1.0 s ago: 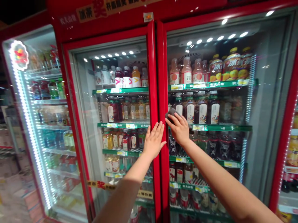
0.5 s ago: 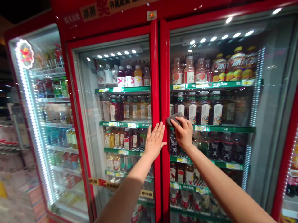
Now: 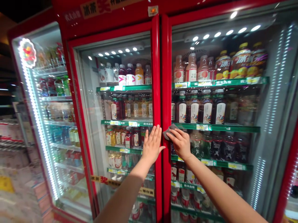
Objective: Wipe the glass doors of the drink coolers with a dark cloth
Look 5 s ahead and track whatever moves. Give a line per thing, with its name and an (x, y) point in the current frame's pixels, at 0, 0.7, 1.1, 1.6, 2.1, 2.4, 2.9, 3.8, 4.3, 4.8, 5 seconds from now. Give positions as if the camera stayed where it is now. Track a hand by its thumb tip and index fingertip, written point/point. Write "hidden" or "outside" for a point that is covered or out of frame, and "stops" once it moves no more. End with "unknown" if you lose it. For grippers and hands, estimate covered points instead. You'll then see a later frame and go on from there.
dark gray cloth: (170, 131) (173, 126) (176, 107) (165, 107) (172, 89) (181, 85) (204, 78) (264, 70) (292, 71) outside outside
right hand: (173, 139)/(166, 135) (174, 131)/(169, 130) (177, 114)/(170, 109) (166, 116)/(159, 111) (173, 101)/(168, 91) (179, 97)/(174, 87) (200, 91)/(196, 80) (252, 84)/(255, 68) (280, 85)/(285, 68) outside (293, 117)/outside

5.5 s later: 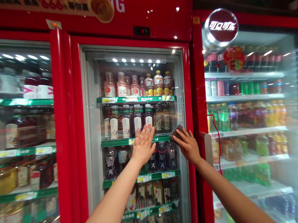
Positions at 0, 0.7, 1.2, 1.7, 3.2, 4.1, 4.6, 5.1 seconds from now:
dark gray cloth: (178, 133) (166, 126) (146, 126) (128, 129) (91, 155) (78, 152) (93, 158) (96, 170)
left hand: (155, 143)/(153, 127) (144, 155)/(139, 139) (126, 158)/(121, 142) (104, 163)/(98, 146) (74, 192)/(67, 169) (63, 203)/(53, 182) (63, 199)/(54, 180) (68, 198)/(62, 179)
right hand: (179, 139)/(171, 133) (162, 137)/(158, 127) (144, 138)/(137, 128) (127, 143)/(119, 132) (90, 170)/(78, 162) (80, 165)/(65, 159) (92, 172)/(81, 162) (91, 185)/(83, 176)

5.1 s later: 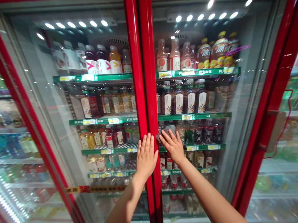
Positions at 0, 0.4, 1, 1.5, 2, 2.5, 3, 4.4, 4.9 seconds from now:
dark gray cloth: (167, 133) (166, 140) (181, 132) (185, 132) (163, 123) (143, 108) (138, 95) (137, 79) (141, 109)
left hand: (156, 150)/(153, 136) (155, 149)/(154, 137) (155, 148)/(154, 136) (155, 151)/(155, 138) (152, 157)/(151, 142) (139, 154)/(139, 139) (136, 140)/(136, 124) (137, 130)/(133, 115) (136, 137)/(131, 122)
right hand: (165, 144)/(159, 137) (167, 152)/(161, 143) (176, 144)/(173, 134) (178, 142)/(177, 133) (166, 134)/(157, 126) (150, 116)/(139, 110) (140, 106)/(130, 96) (139, 90)/(129, 82) (142, 120)/(133, 112)

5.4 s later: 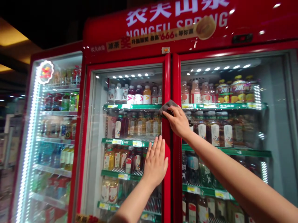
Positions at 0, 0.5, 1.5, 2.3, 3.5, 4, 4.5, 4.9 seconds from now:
dark gray cloth: (169, 108) (166, 67) (152, 78) (144, 86) (134, 78) (124, 82) (118, 89) (102, 92)
left hand: (164, 156)/(165, 140) (158, 137)/(160, 123) (127, 129)/(122, 117) (124, 115)/(123, 105) (121, 118)/(121, 107) (104, 119)/(100, 109) (106, 121)/(103, 111) (106, 122)/(103, 112)
right hand: (169, 115)/(163, 111) (161, 76)/(157, 72) (149, 84)/(148, 75) (142, 89)/(140, 84) (133, 86)/(129, 80) (123, 90)/(121, 84) (120, 96)/(115, 91) (105, 97)/(101, 94)

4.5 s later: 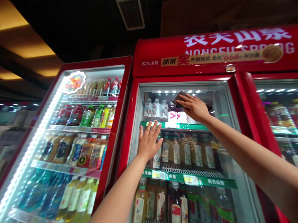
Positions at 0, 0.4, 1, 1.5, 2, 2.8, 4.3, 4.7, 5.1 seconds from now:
dark gray cloth: (182, 99) (161, 102) (156, 103) (141, 104) (130, 103) (130, 95) (161, 105) (166, 101) (177, 106)
left hand: (161, 138)/(161, 124) (161, 139)/(161, 125) (149, 145)/(152, 130) (133, 143)/(133, 130) (132, 144)/(133, 132) (131, 145)/(132, 132) (138, 143)/(141, 130) (159, 143)/(160, 129) (165, 139)/(167, 125)
right hand: (183, 107)/(176, 101) (165, 107)/(157, 104) (158, 109)/(151, 105) (141, 111)/(136, 106) (130, 109)/(128, 105) (127, 102)/(127, 98) (159, 113)/(155, 103) (167, 111)/(161, 101) (179, 115)/(171, 106)

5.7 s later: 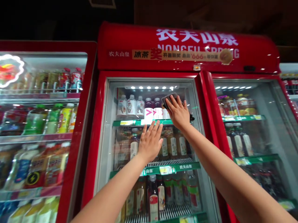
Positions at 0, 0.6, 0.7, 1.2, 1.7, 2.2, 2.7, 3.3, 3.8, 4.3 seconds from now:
dark gray cloth: (172, 102) (193, 98) (197, 104) (199, 120) (187, 121) (174, 121) (158, 121) (141, 124) (130, 125) (118, 119)
left hand: (162, 140)/(163, 125) (168, 141)/(169, 127) (168, 141)/(169, 127) (170, 141)/(170, 127) (169, 142)/(169, 128) (155, 150)/(156, 135) (139, 153)/(139, 137) (125, 158)/(125, 142) (116, 164)/(117, 148) (102, 170)/(105, 152)
right hand: (169, 111)/(167, 100) (191, 106)/(189, 95) (194, 112)/(192, 101) (195, 129)/(195, 115) (187, 130)/(180, 120) (175, 131)/(167, 122) (160, 130)/(151, 122) (143, 134)/(134, 127) (130, 136)/(120, 127) (116, 130)/(107, 121)

